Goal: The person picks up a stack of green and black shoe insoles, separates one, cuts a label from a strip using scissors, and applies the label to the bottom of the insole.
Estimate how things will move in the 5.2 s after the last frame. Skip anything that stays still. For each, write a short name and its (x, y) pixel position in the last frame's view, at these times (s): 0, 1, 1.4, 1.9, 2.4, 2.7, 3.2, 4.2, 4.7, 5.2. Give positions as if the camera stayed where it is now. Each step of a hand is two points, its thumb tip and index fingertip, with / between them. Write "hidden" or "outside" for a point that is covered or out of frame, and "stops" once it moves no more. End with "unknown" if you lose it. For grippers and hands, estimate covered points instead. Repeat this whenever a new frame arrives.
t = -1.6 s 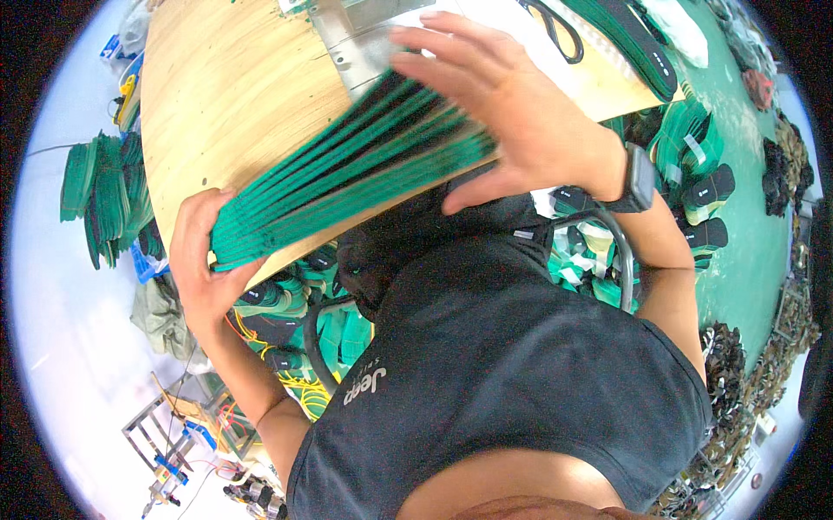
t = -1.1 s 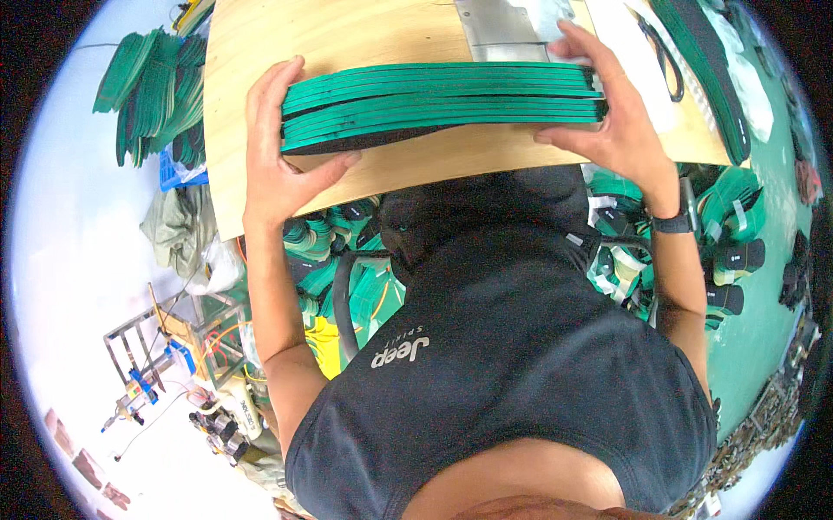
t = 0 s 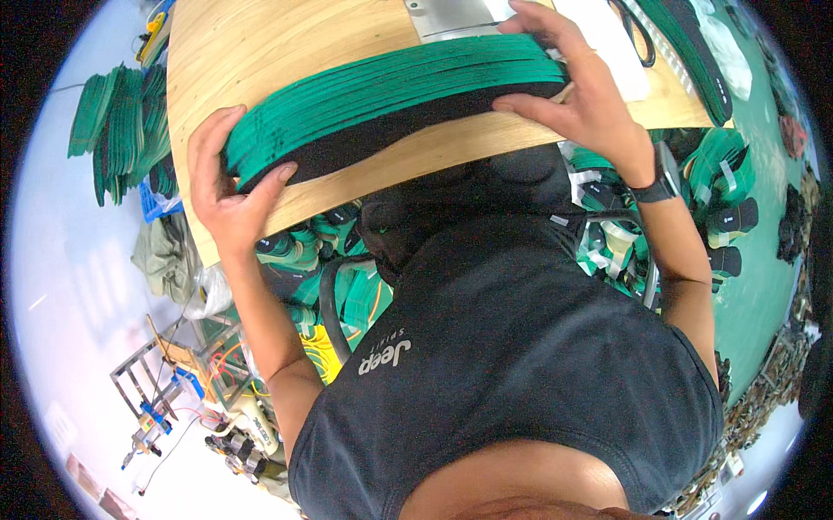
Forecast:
stack of green and black insoles: (391, 96) (412, 87) (413, 83) (403, 86) (402, 85) (397, 65) (373, 19) (380, 15) stops
translucent printed label strip: hidden hidden hidden hidden hidden hidden hidden hidden outside (560, 148)
left hand: (292, 162)/(239, 107) (263, 107)/(240, 77) (302, 146)/(258, 69) (301, 157)/(267, 78) (304, 157)/(262, 72) (307, 139)/(251, 47) (298, 82)/(252, 14) (193, 87)/(182, 58) (355, 41)/(371, 22) (535, 62)/(560, 63)
right hand: (498, 103)/(497, 14) (562, 44)/(548, 11) (525, 94)/(547, 24) (522, 100)/(541, 29) (529, 116)/(556, 46) (519, 78)/(539, 14) (498, 12)/outside outside outside (680, 98)/(613, 91)

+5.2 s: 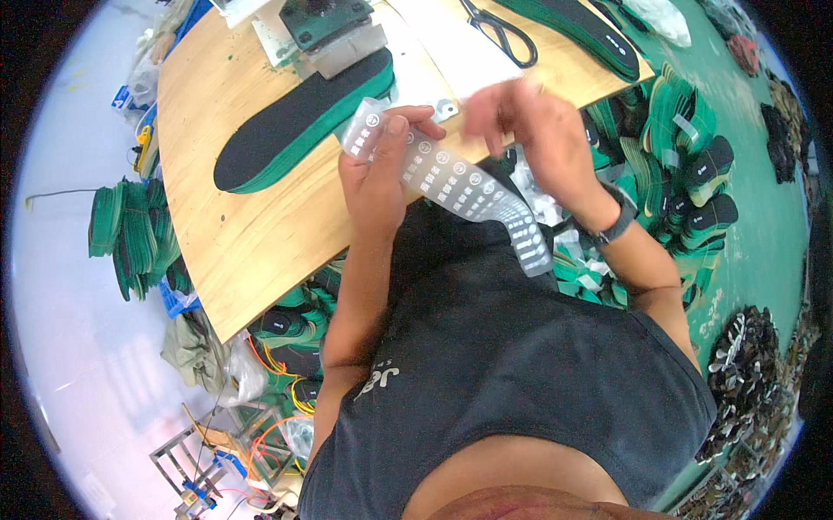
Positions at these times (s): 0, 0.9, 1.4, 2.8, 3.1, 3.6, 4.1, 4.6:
translucent printed label strip: (449, 179) (423, 183) (363, 169) (343, 163) (348, 159) (402, 128) (405, 121) (406, 122)
left hand: (400, 121)/(426, 110) (468, 200)/(481, 190) (401, 211)/(405, 180) (289, 131)/(291, 114) (295, 125)/(293, 108) (327, 121)/(306, 82) (328, 123)/(309, 81) (325, 128)/(304, 85)
right hand: (519, 82)/(471, 111) (654, 70)/outside (403, 172)/(404, 162) (324, 132)/(332, 152) (325, 125)/(328, 143) (383, 83)/(381, 99) stops

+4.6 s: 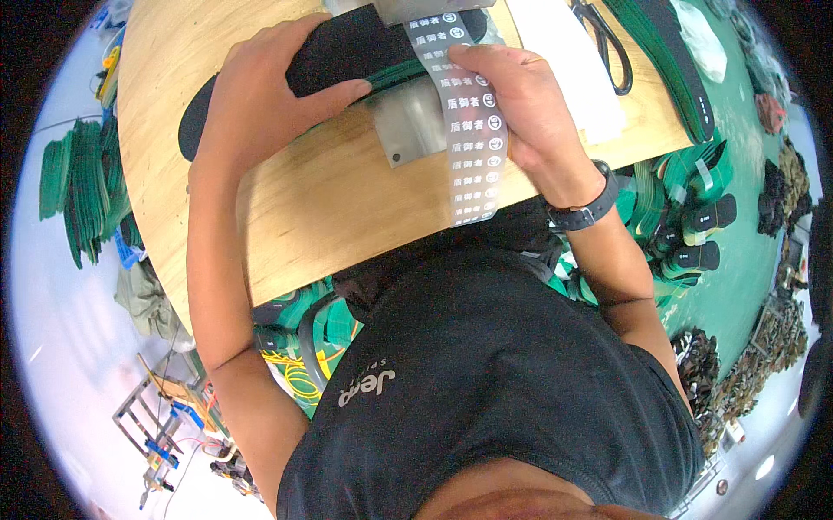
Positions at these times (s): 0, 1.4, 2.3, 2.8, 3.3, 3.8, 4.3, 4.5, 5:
stack of green and black insoles: (333, 62) (330, 64) (330, 63) (331, 58) (323, 67) (324, 70) stops
translucent printed label strip: (471, 114) (471, 119) (468, 117) (513, 109) (469, 117) (456, 117) (473, 112) (474, 115) (471, 119)
left hand: (347, 85)/(329, 16) (275, 65)/(273, 65) (343, 74)/(316, 33) (347, 81)/(311, 51) (257, 44)/(260, 35) (297, 34)/(289, 39) (283, 30)/(285, 34) (287, 29)/(285, 38) (290, 34)/(290, 38)
right hand: (459, 50)/(449, 67) (460, 49)/(452, 72) (469, 39)/(455, 62) (528, 46)/(515, 55) (463, 45)/(453, 59) (452, 46)/(443, 62) (465, 47)/(457, 62) (466, 48)/(459, 66) (462, 44)/(456, 69)

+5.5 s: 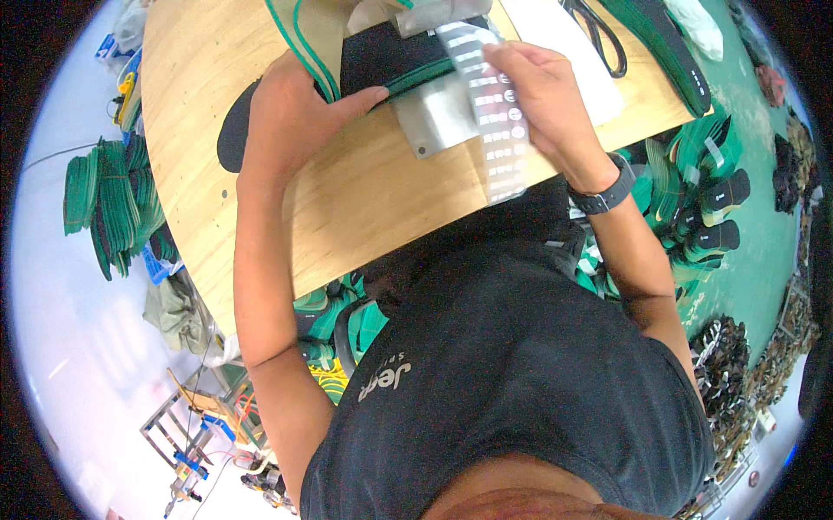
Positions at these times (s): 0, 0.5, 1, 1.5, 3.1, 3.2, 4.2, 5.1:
stack of green and black insoles: (351, 68) (347, 79) (340, 88) (353, 89) (340, 89) (340, 89) (340, 89) (353, 80)
translucent printed label strip: (498, 112) (487, 106) (495, 106) (492, 112) (466, 117) (473, 115) (492, 113) (495, 116)
left hand: (373, 91)/(338, 60) (285, 58)/(288, 56) (296, 57)/(297, 58) (342, 79)/(325, 63) (286, 58)/(289, 63) (286, 58)/(289, 63) (297, 60)/(292, 56) (379, 99)/(337, 62)
right hand: (491, 48)/(483, 66) (468, 50)/(464, 63) (478, 51)/(474, 67) (475, 49)/(469, 67) (453, 64)/(449, 81) (459, 59)/(455, 77) (474, 52)/(472, 69) (483, 51)/(481, 74)

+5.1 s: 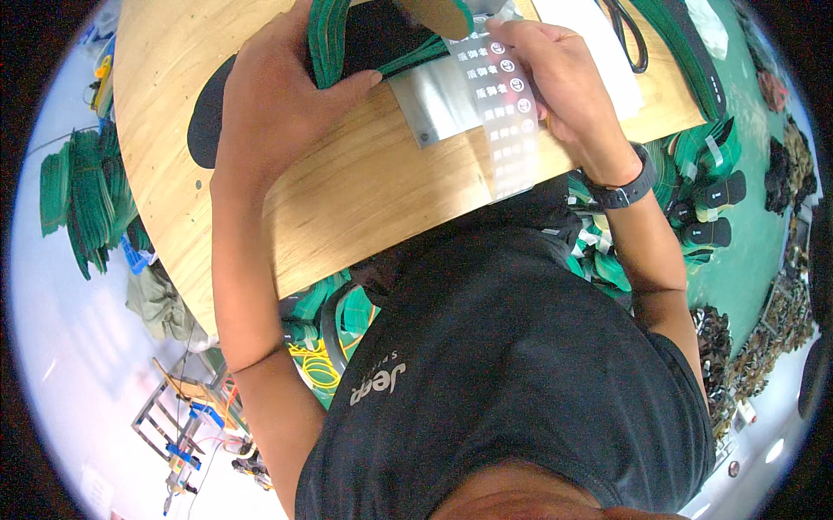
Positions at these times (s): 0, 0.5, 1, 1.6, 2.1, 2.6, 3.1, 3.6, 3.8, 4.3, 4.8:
stack of green and black insoles: (341, 55) (335, 54) (338, 52) (324, 68) (320, 68) (339, 58) (346, 51) (320, 67) (320, 65) (322, 67) (337, 66)
translucent printed label strip: (504, 101) (537, 96) (539, 94) (493, 106) (495, 101) (493, 108) stops
left hand: (371, 76)/(323, 34) (360, 71)/(317, 36) (331, 55)/(307, 39) (255, 37)/(253, 31) (250, 42)/(243, 32) (357, 70)/(320, 29) (348, 70)/(315, 41) (257, 40)/(250, 38) (261, 42)/(252, 39) (253, 50)/(233, 43) (370, 84)/(331, 22)
right hand: (495, 27)/(491, 54) (545, 28)/(532, 34) (547, 15)/(528, 16) (482, 30)/(480, 56) (485, 34)/(483, 60) (478, 35)/(477, 57) (501, 44)/(496, 61) (486, 34)/(482, 58) (477, 35)/(482, 64) (483, 37)/(486, 65) (486, 32)/(492, 67)

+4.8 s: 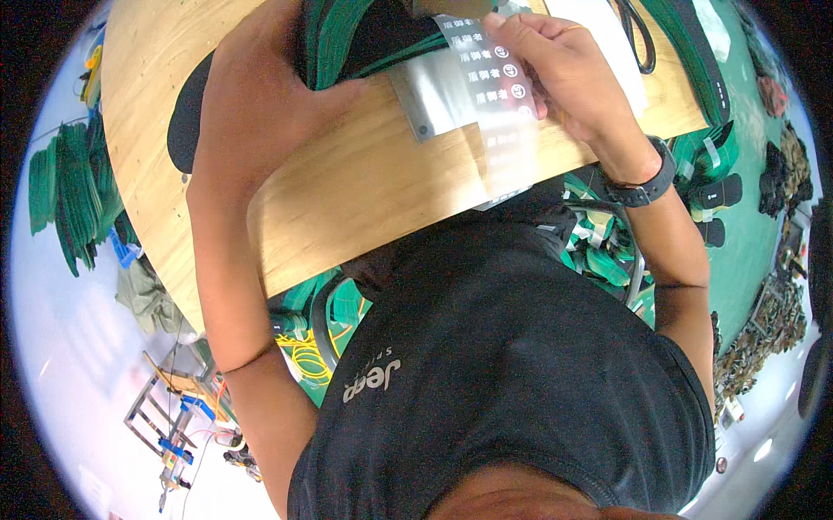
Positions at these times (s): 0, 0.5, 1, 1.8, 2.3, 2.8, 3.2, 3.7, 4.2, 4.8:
stack of green and black insoles: (332, 52) (329, 42) (330, 41) (297, 61) (291, 73) (292, 68) (295, 67) (299, 65) (332, 47) (317, 47)
translucent printed label strip: (500, 101) (498, 96) (507, 91) (513, 91) (496, 90) (494, 93) (492, 94) (493, 107) (489, 107) (524, 111)
left hand: (366, 72)/(328, 6) (342, 54)/outside (328, 54)/(298, 39) (239, 43)/(229, 37) (242, 46)/(221, 38) (244, 45)/(230, 45) (247, 47)/(228, 45) (261, 55)/(237, 49) (346, 70)/outside (297, 55)/(278, 31)
right hand: (491, 22)/(496, 58) (500, 30)/(503, 68) (513, 33)/(506, 58) (497, 40)/(503, 75) (477, 29)/(486, 61) (475, 26)/(479, 62) (475, 30)/(481, 65) (471, 28)/(475, 65) (500, 24)/(497, 65) (522, 19)/(506, 34)

